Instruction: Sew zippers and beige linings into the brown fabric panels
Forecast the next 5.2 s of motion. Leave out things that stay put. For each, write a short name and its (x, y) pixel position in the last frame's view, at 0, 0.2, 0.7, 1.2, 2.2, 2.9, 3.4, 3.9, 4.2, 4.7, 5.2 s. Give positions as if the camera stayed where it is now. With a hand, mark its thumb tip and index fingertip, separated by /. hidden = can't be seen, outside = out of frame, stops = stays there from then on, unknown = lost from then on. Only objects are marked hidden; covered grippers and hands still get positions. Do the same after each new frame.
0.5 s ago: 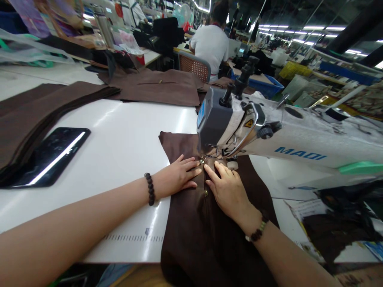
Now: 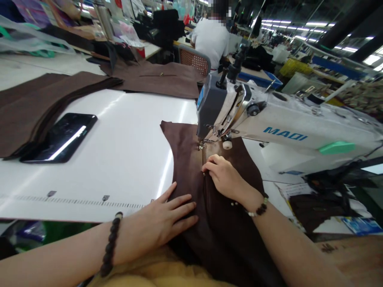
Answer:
brown fabric panel with zipper: (211, 195) (211, 200) (214, 211) (226, 201) (223, 187) (203, 224) (204, 213) (204, 202) (203, 200) (202, 189) (201, 178)
left hand: (181, 229)/(200, 222) (181, 232)/(191, 229) (169, 243)/(194, 234) (216, 221)/(220, 231) (209, 228)/(201, 230) (199, 217)/(200, 217) (195, 223)/(200, 193) (199, 211)/(203, 179) (199, 209)/(202, 182) (198, 193)/(203, 170) (199, 178)/(203, 160)
right hand: (211, 170)/(203, 173) (208, 170)/(200, 177) (209, 174)/(203, 182) (214, 263)/(208, 212) (227, 239)/(218, 223) outside/(197, 229) (210, 198)/(205, 178) (210, 190)/(202, 176) (210, 190)/(202, 177) (208, 177)/(202, 165) (205, 161)/(203, 149)

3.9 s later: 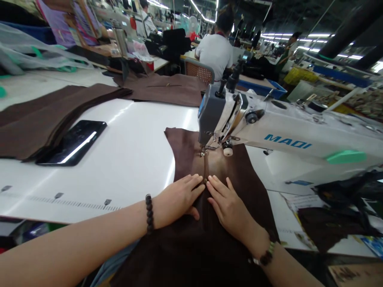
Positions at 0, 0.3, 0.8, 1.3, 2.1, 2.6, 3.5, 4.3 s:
brown fabric panel with zipper: (205, 210) (204, 208) (203, 197) (202, 185) (204, 177) (205, 168) (203, 156) (199, 148)
left hand: (200, 220)/(204, 186) (199, 218)/(204, 189) (199, 201)/(204, 177) (200, 185)/(205, 167) (197, 206)/(203, 188) (198, 193)/(202, 180) (198, 177)/(205, 169) (200, 166)/(203, 163)
right hand: (211, 198)/(204, 183) (211, 198)/(204, 184) (210, 184)/(204, 171) (206, 168)/(205, 156) (210, 190)/(204, 173) (210, 180)/(205, 166) (211, 167)/(206, 157) (211, 161)/(208, 163)

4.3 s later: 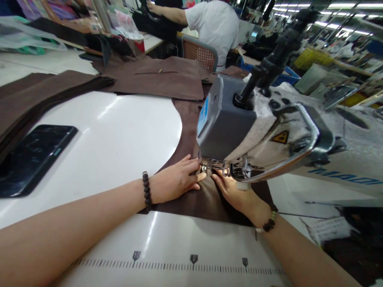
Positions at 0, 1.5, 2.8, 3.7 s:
brown fabric panel with zipper: (200, 159) (239, 203) (252, 204) (246, 203)
left hand: (201, 187)/(205, 180) (200, 193)/(200, 177) (205, 197)/(199, 173) (201, 183)/(198, 170)
right hand: (215, 176)/(211, 176) (212, 211)/(208, 198) (213, 185)/(209, 170) (213, 183)/(208, 170)

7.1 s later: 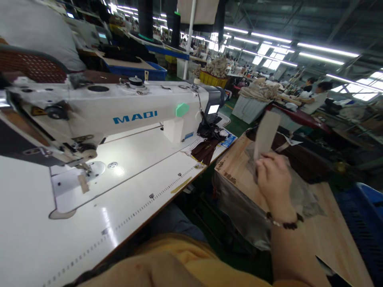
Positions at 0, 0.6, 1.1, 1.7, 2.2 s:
beige lining piece: (266, 137) (137, 181) (137, 179) (136, 190) (135, 192)
right hand: (259, 163)/(254, 164) (153, 210)/(149, 204) (153, 187)/(160, 190) (125, 205)/(105, 204) (113, 200)/(92, 198)

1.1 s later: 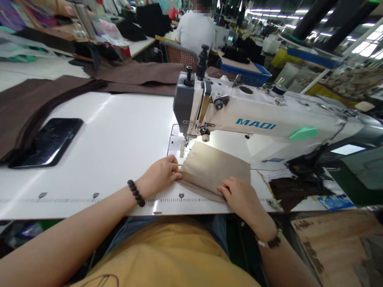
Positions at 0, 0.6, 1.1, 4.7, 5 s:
beige lining piece: (214, 171) (211, 180) (208, 180) hidden hidden
left hand: (180, 174)/(176, 179) (182, 165)/(188, 160) (183, 161)/(185, 156) unknown
right hand: (221, 186)/(224, 193) (199, 185)/(189, 174) (193, 174)/(184, 163) (289, 184)/(279, 179) (293, 179)/(286, 175)

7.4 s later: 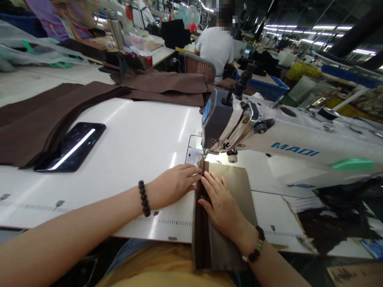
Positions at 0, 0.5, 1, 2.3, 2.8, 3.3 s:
beige lining piece: (227, 211) (230, 206) (229, 202) (227, 181) (227, 178) (230, 207)
brown zipper: (202, 212) (204, 209) (206, 204) (204, 190) (203, 186) (207, 205)
plain brown fabric panel: (43, 110) (43, 110) (43, 110) (43, 110) outside hidden
left hand: (198, 188)/(202, 181) (201, 182)/(206, 172) (203, 180)/(207, 167) (95, 126)/(94, 121) (29, 113)/(19, 115) unknown

